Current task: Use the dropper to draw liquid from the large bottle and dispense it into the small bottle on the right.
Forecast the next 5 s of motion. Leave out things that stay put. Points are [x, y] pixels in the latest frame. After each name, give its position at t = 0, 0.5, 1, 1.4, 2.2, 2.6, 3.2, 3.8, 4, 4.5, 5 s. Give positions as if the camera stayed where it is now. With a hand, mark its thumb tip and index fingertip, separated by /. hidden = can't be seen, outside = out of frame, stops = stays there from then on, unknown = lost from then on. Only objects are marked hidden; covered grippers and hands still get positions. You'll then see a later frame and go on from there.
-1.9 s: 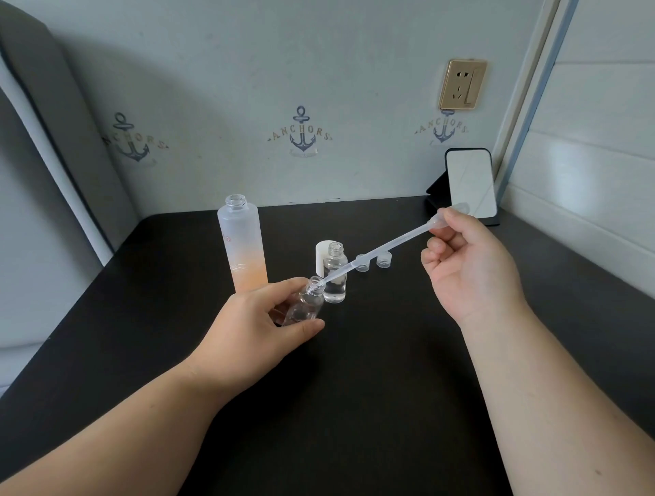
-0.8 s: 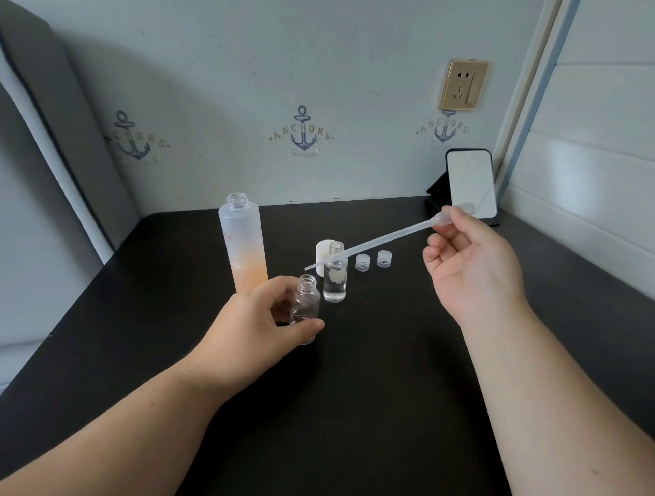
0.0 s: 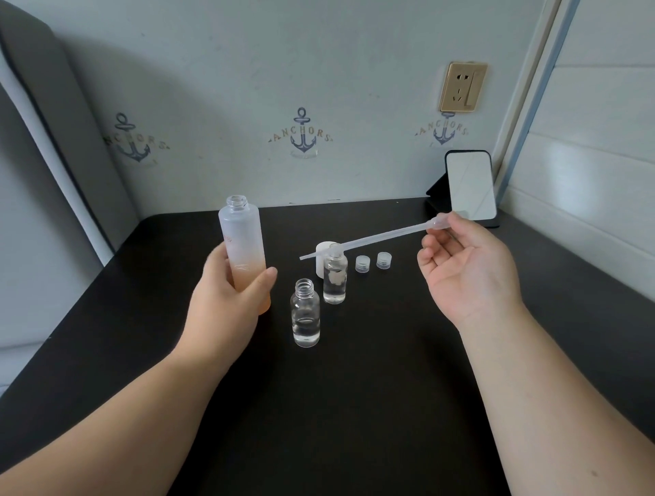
translucent plastic dropper: [388, 236] [384, 212] [389, 228] [349, 254] [371, 235] [390, 217] [390, 242] [386, 245] [388, 244] stops
large frosted orange bottle: [246, 256] [274, 255] [281, 265] [295, 273] [286, 269] [271, 258] [245, 255] stops
left hand: [270, 268]/[245, 245] [281, 282]/[275, 257] [274, 288]/[272, 251] [286, 293]/[280, 253] [281, 290]/[273, 250] [275, 279]/[269, 254] [272, 269]/[244, 250] [316, 313]/[305, 286] [325, 323]/[312, 291] [321, 322]/[317, 282] [322, 319]/[317, 279]
right hand: [440, 218]/[436, 222] [447, 209]/[439, 213] [437, 215]/[439, 217] [383, 240]/[379, 240] [417, 221]/[413, 223] [453, 212]/[444, 216] [442, 216]/[437, 217] [438, 213]/[434, 217] [441, 210]/[438, 215] [442, 210]/[444, 212] [440, 213]/[444, 211]

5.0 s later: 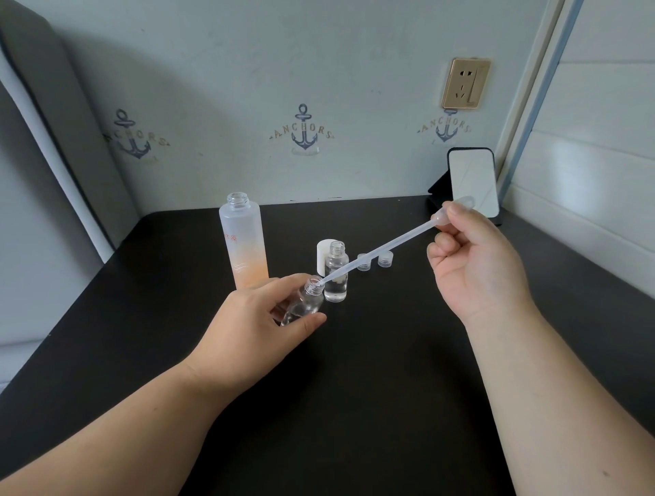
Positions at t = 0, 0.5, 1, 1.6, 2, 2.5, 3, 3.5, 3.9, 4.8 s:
translucent plastic dropper: [394, 242] [398, 237] [396, 232] [393, 219] [392, 213] [393, 215] [393, 218] [356, 238] [341, 245] [377, 223]
large frosted orange bottle: [245, 251] [245, 251] [245, 251] [259, 252] [268, 253] [270, 255] [270, 256] [284, 263] [287, 264] [276, 261]
left hand: [322, 318]/[318, 277] [322, 319]/[311, 283] [224, 255]/[215, 235] [275, 272]/[263, 248] [278, 276]/[271, 247] [275, 277]/[268, 246] [266, 279]/[259, 241] [275, 286]/[267, 244] [281, 285]/[271, 244] [272, 283]/[264, 244]
right hand: [443, 211]/[447, 209] [451, 209]/[450, 213] [451, 211]/[449, 215] [452, 209]/[447, 212] [454, 206]/[448, 210] [454, 206]/[448, 210] [448, 209]/[444, 211] [397, 228]/[395, 227] [375, 239]/[370, 233] [428, 212]/[422, 214]

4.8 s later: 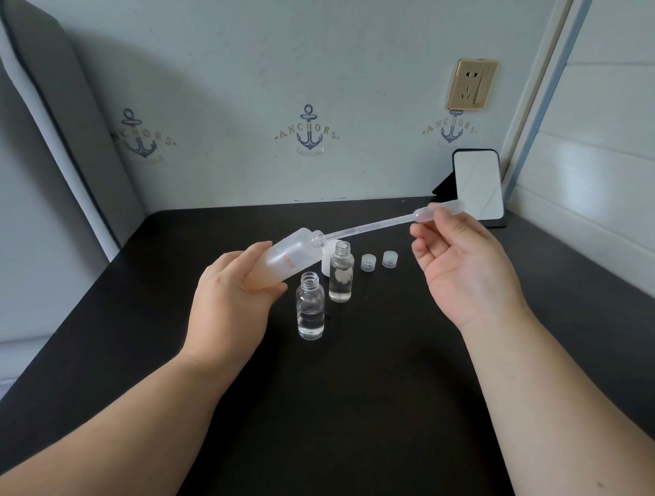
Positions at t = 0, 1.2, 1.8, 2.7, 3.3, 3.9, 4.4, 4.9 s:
translucent plastic dropper: [384, 224] [395, 239] [396, 238] [397, 239] [397, 241] [399, 234] [394, 229] [384, 209]
large frosted orange bottle: [281, 261] [242, 250] [242, 250] [242, 250] [242, 250] [242, 250] [242, 250] [256, 246]
left hand: [277, 282]/[270, 243] [233, 267]/[206, 227] [327, 317]/[317, 290] [323, 311]/[317, 274] [324, 308]/[320, 281] [324, 313]/[314, 286] [239, 250]/[204, 232] [273, 264]/[260, 244]
right hand: [435, 213]/[429, 214] [448, 212]/[446, 218] [449, 210]/[443, 218] [449, 209]/[451, 212] [448, 210]/[451, 207] [455, 209]/[451, 213] [452, 213]/[446, 216] [450, 206]/[442, 208]

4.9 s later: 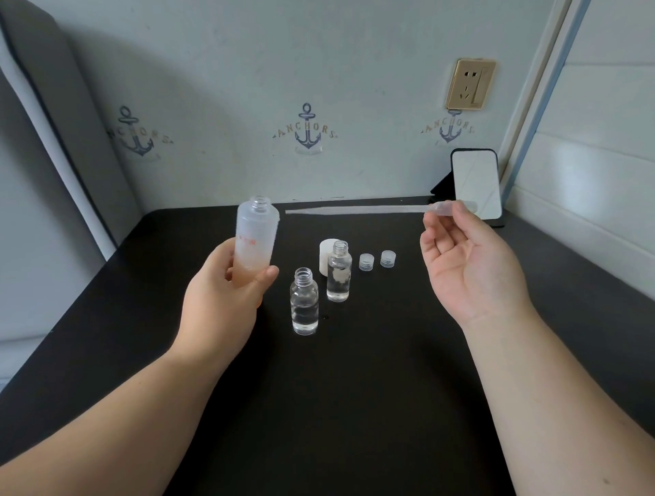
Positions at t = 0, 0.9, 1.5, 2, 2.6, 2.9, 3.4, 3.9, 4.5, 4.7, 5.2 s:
translucent plastic dropper: [382, 209] [358, 234] [340, 244] [362, 230] [388, 216] [389, 218] [391, 235] [392, 237] [387, 241] [389, 239] [398, 239]
large frosted orange bottle: [253, 245] [282, 258] [286, 261] [278, 259] [251, 243] [242, 247] stops
left hand: [270, 263]/[257, 243] [278, 280]/[268, 240] [277, 281]/[269, 239] [272, 280]/[262, 239] [268, 262]/[257, 248] [265, 257]/[240, 240] [288, 289]/[278, 270] [322, 313]/[307, 290] [312, 312]/[302, 285] [313, 311]/[306, 286] [319, 312]/[312, 282]
right hand: [448, 206]/[440, 208] [401, 227]/[402, 225] [370, 239]/[366, 234] [407, 223]/[403, 218] [451, 210]/[445, 211] [450, 212]/[444, 212] [448, 215]/[442, 216] [443, 211]/[445, 215] [438, 212]/[441, 213] [439, 213]/[443, 213] [445, 213]/[451, 211]

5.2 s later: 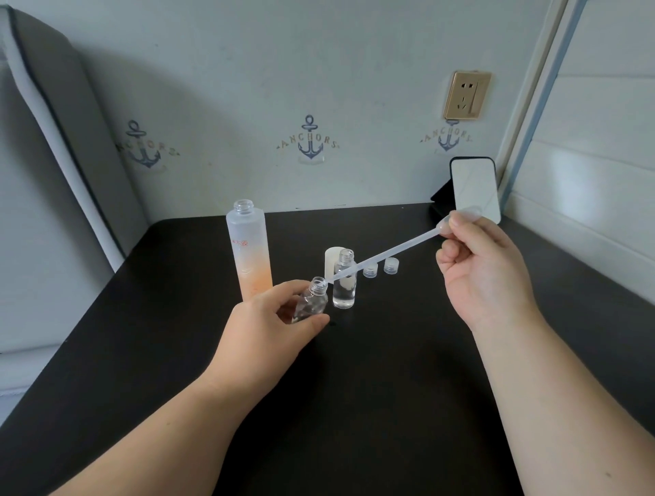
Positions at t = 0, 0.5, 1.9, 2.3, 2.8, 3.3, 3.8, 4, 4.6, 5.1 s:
translucent plastic dropper: [402, 246] [397, 241] [396, 217] [398, 225] [360, 242] [345, 248] [379, 227] [392, 219] [394, 228] [392, 220]
large frosted orange bottle: [251, 256] [251, 256] [274, 258] [280, 264] [285, 268] [288, 268] [274, 263] [258, 255] [250, 259] [274, 260]
left hand: [327, 319]/[320, 289] [330, 319]/[311, 300] [277, 282]/[274, 262] [272, 288]/[266, 253] [272, 291]/[263, 253] [273, 292]/[264, 252] [264, 286]/[253, 251] [260, 279]/[256, 262] [263, 276]/[255, 264] [272, 284]/[267, 256]
right hand: [448, 221]/[453, 219] [449, 221]/[449, 223] [455, 213]/[452, 215] [452, 213]/[453, 217] [402, 235]/[404, 235] [387, 241]/[385, 234] [432, 222]/[430, 220] [452, 217]/[444, 217] stops

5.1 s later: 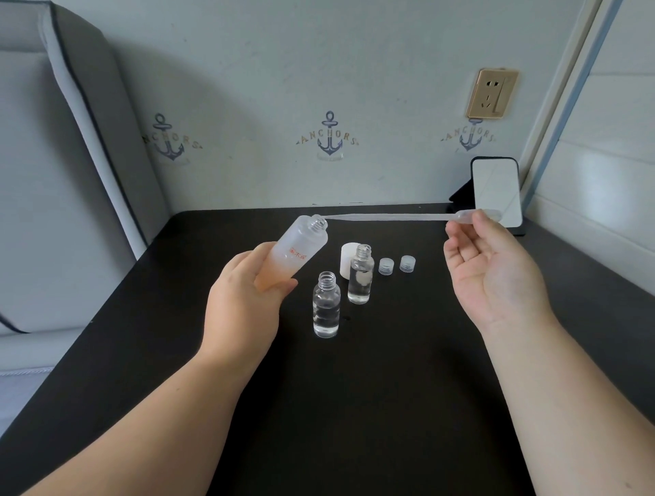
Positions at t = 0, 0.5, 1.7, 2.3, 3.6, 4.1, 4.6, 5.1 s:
translucent plastic dropper: [411, 217] [398, 229] [380, 235] [406, 220] [414, 242] [410, 242] [409, 241] [405, 231]
large frosted orange bottle: [292, 253] [299, 260] [298, 262] [283, 252] [262, 248] stops
small clear bottle: [326, 306] [326, 306] [326, 306] [326, 306] [317, 294] [319, 294] [321, 295] [323, 302]
left hand: [289, 276]/[285, 249] [287, 282]/[278, 245] [285, 285]/[276, 245] [279, 274]/[273, 248] [333, 306]/[325, 275] [337, 309]/[330, 271] [341, 309]/[342, 282] [345, 317]/[325, 286]
right hand: [470, 215]/[466, 216] [442, 224]/[445, 221] [428, 228]/[423, 225] [463, 219]/[458, 219] [467, 218]/[472, 227] [461, 219]/[466, 221] [457, 222]/[463, 215] [462, 218]/[460, 221]

